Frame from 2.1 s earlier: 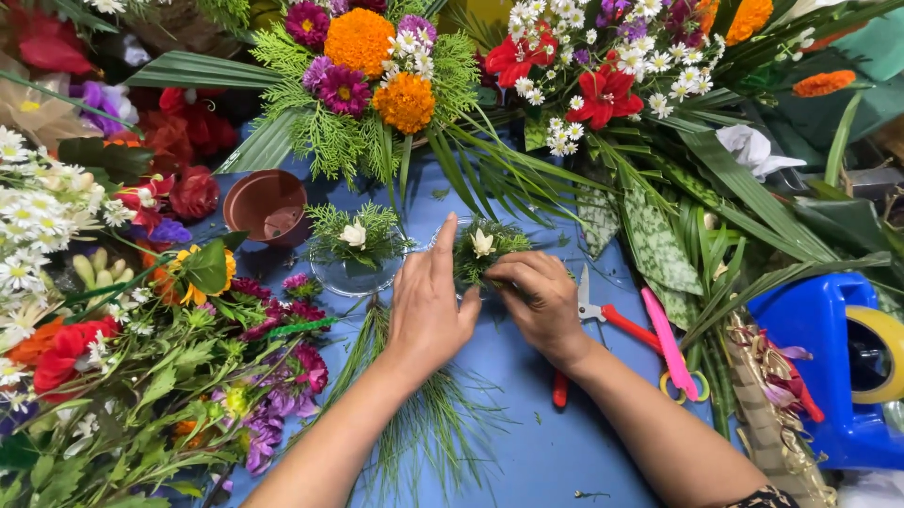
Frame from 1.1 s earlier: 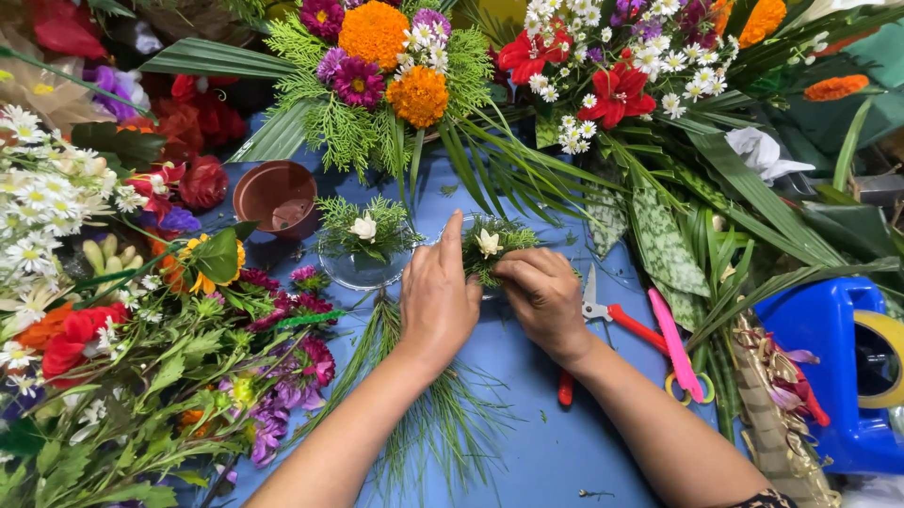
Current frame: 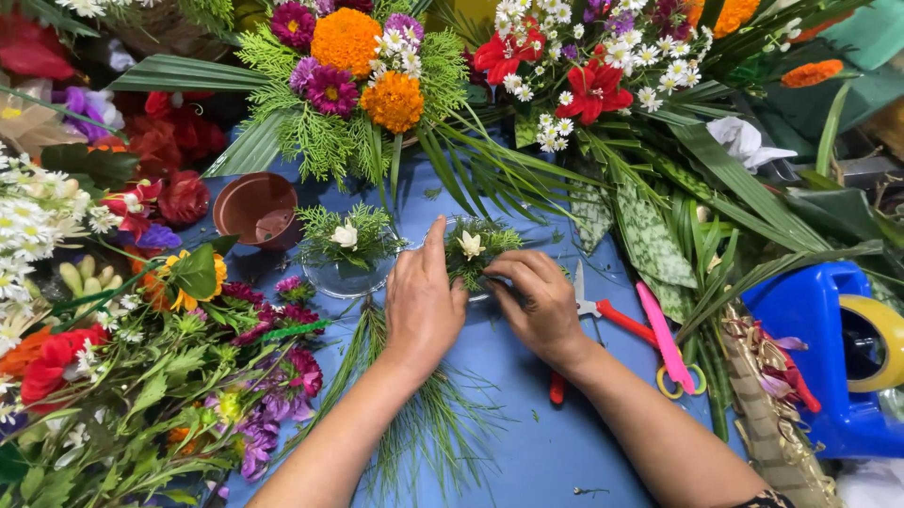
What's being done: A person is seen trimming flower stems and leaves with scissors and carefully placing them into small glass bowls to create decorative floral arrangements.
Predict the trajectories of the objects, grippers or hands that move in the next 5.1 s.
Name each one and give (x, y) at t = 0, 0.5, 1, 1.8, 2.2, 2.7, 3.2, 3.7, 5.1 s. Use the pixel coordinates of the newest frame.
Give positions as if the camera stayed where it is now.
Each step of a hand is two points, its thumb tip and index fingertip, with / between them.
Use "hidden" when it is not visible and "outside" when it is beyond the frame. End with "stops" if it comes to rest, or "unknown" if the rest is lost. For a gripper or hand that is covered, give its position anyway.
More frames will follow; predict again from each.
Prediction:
left hand: (453, 284)/(438, 218) (452, 284)/(439, 216) (456, 285)/(442, 216) (467, 341)/(470, 296) (403, 339)/(400, 312) (399, 356)/(360, 355) (397, 361)/(389, 373) (416, 362)/(398, 326) (398, 343)/(391, 342)
right hand: (489, 277)/(484, 270) (482, 274)/(480, 275) (485, 281)/(482, 273) (516, 291)/(502, 271) (534, 286)/(529, 276) (545, 297)/(541, 290) (547, 297)/(543, 291) (547, 300)/(546, 291) (564, 294)/(569, 271)

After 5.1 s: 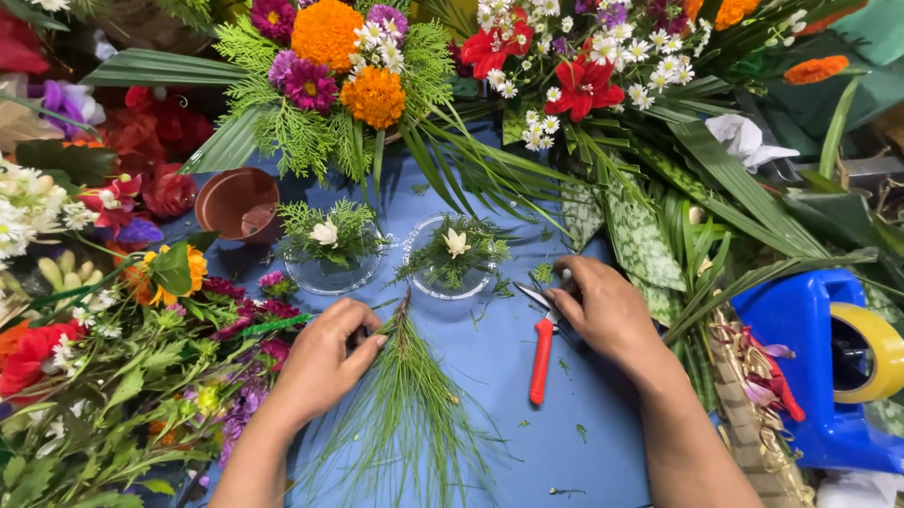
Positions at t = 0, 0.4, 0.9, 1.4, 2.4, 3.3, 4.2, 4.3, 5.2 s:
left hand: (380, 339)/(374, 337) (375, 339)/(381, 312) (374, 340)/(384, 311) (386, 343)/(386, 323) (389, 339)/(391, 292) (388, 341)/(392, 330) (381, 339)/(393, 311) stops
right hand: (550, 293)/(558, 269) (532, 298)/(544, 274) (526, 298)/(531, 268) (525, 291)/(532, 272) (479, 300)/(481, 275) (517, 291)/(517, 283) stops

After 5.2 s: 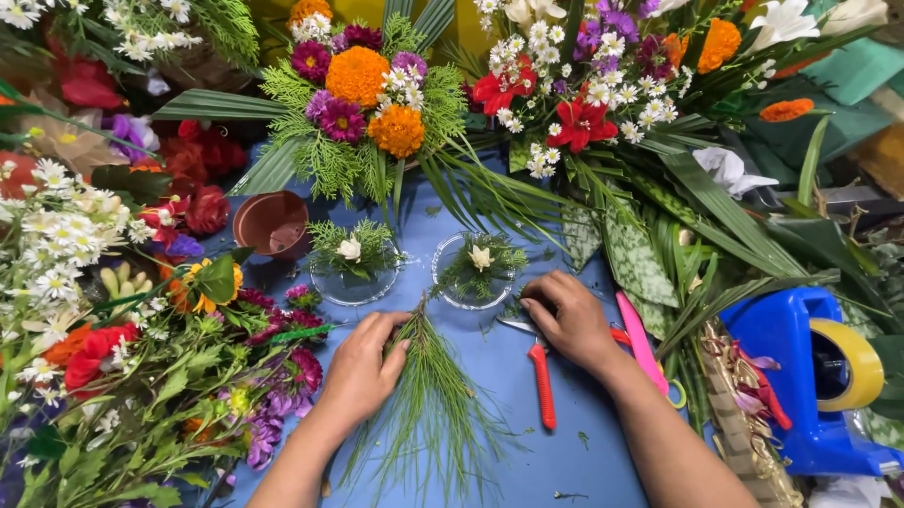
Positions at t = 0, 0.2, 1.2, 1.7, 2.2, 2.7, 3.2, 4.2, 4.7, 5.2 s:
red-handled pruning shears: (541, 341) (541, 341) (541, 341) (541, 341) (541, 341) (541, 348) (540, 414) outside outside outside
left hand: (404, 343)/(408, 320) (402, 343)/(409, 318) (387, 345)/(400, 316) (404, 346)/(402, 325) (396, 340)/(398, 330) (407, 365)/(406, 322) (403, 360)/(411, 348) (403, 362)/(399, 347) (407, 357)/(407, 354) (393, 346)/(407, 337)
right hand: (523, 301)/(526, 297) (524, 302)/(525, 298) (528, 312)/(525, 299) (558, 321)/(560, 304) (569, 333)/(571, 319) (580, 342)/(569, 320) (569, 388)/(554, 380) outside outside outside

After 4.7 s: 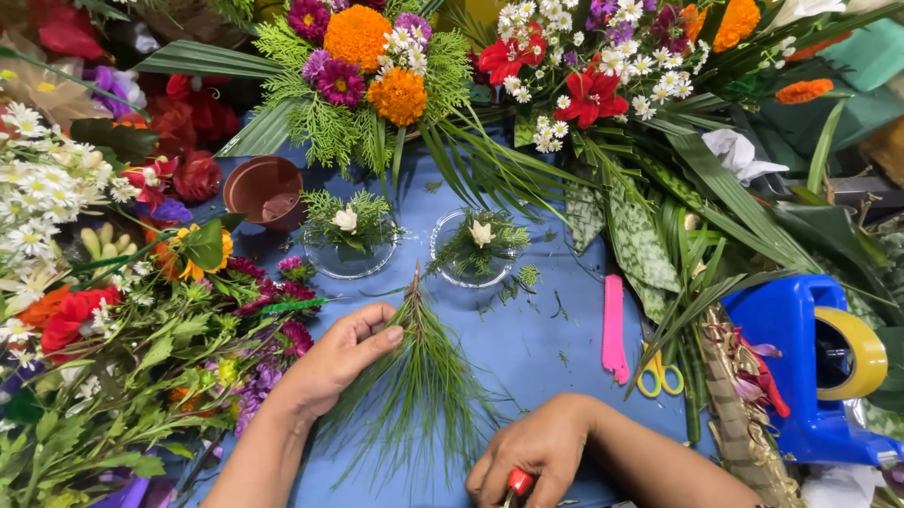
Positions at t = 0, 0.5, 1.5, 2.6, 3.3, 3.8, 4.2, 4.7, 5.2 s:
red-handled pruning shears: (517, 487) (511, 487) (491, 393) (464, 372) (462, 367) (458, 364) stops
left hand: (401, 333)/(401, 330) (388, 321)/(402, 313) (397, 316)/(383, 336) (400, 331)/(404, 316) (429, 334)/(408, 319) (414, 327)/(408, 328) (413, 327)/(409, 336) (412, 329)/(407, 340) (406, 333)/(404, 344)
right hand: outside/(514, 507) outside (497, 417)/(459, 424) (452, 376)/(445, 395) (446, 373)/(455, 388) (443, 375)/(448, 384) (443, 374)/(458, 388) (441, 379)/(446, 387) (439, 385)/(450, 391)

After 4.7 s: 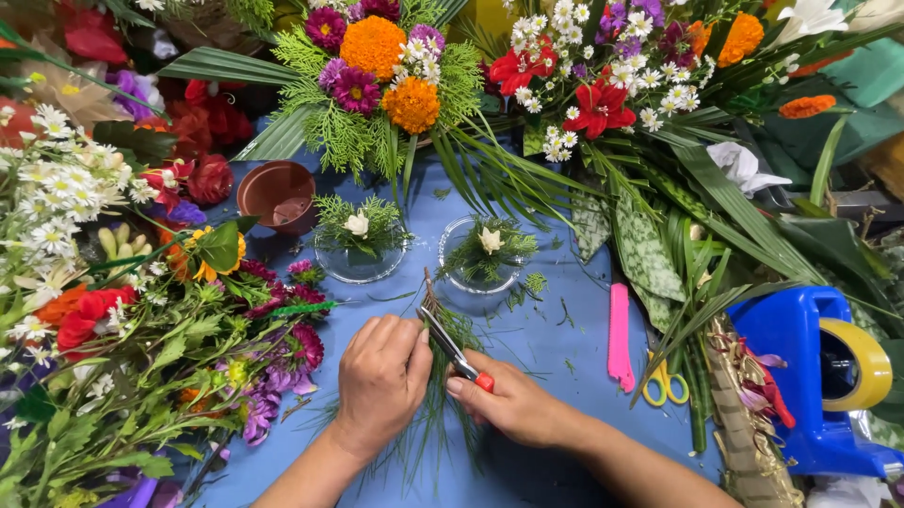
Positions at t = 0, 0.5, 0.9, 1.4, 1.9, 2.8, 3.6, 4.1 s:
red-handled pruning shears: (465, 370) (461, 370) (455, 369) (526, 353) (532, 350) (530, 338) (542, 320) (542, 320)
small bunch of pine needles: hidden hidden hidden (381, 304) (341, 324) (411, 343) (456, 342) (454, 338)
left hand: (422, 332)/(418, 344) (416, 337)/(414, 348) (420, 342)/(417, 355) (380, 310)/(392, 317) (339, 314)/(347, 322) (435, 331)/(442, 336) (458, 352)/(460, 348) (456, 344)/(463, 349)
right hand: (449, 383)/(454, 391) (447, 389)/(458, 396) (443, 388)/(461, 399) (538, 370)/(502, 363) (513, 384)/(519, 340) (510, 333)/(513, 310) (467, 344)/(464, 333) (465, 334)/(468, 336)

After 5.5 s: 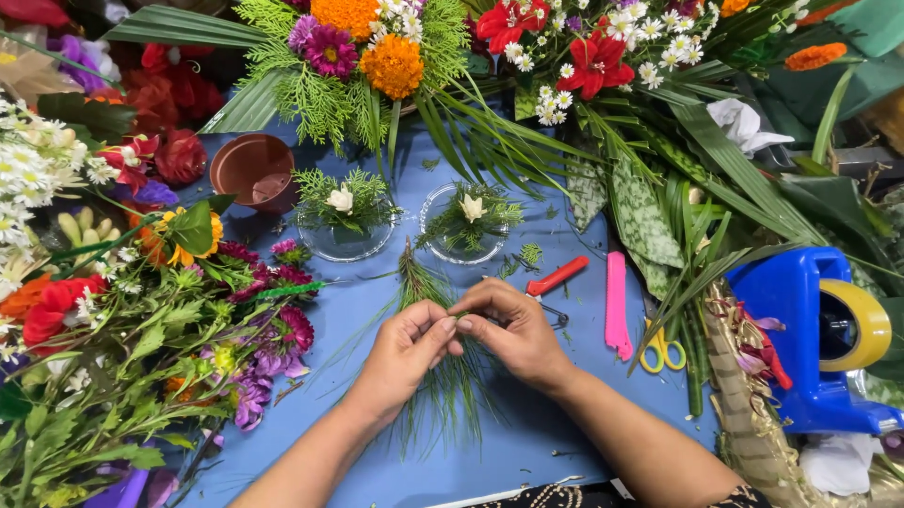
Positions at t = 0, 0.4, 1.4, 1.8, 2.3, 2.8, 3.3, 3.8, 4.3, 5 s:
red-handled pruning shears: (537, 294) (537, 294) (537, 294) (537, 294) (537, 294) (537, 294) (537, 294) (537, 294) (537, 294) (528, 318)
small bunch of pine needles: (451, 319) (459, 320) (427, 306) (443, 311) (463, 318) (450, 340) (457, 352) (456, 341) (447, 333) (436, 331)
left hand: (453, 322)/(454, 334) (458, 325)/(464, 334) (425, 310)/(439, 323) (440, 317)/(452, 332) (454, 328)/(467, 341) (444, 317)/(451, 301) (469, 339)/(463, 302) (463, 331)/(454, 306) (452, 325)/(472, 312) (442, 319)/(446, 283)
right hand: (460, 321)/(453, 313) (468, 315)/(466, 317) (403, 413)/(390, 368) (473, 325)/(470, 300) (466, 315)/(465, 317) (463, 317)/(461, 314) (463, 326)/(457, 323) (467, 313)/(464, 308) (499, 298)/(484, 270) (536, 365)/(534, 282)

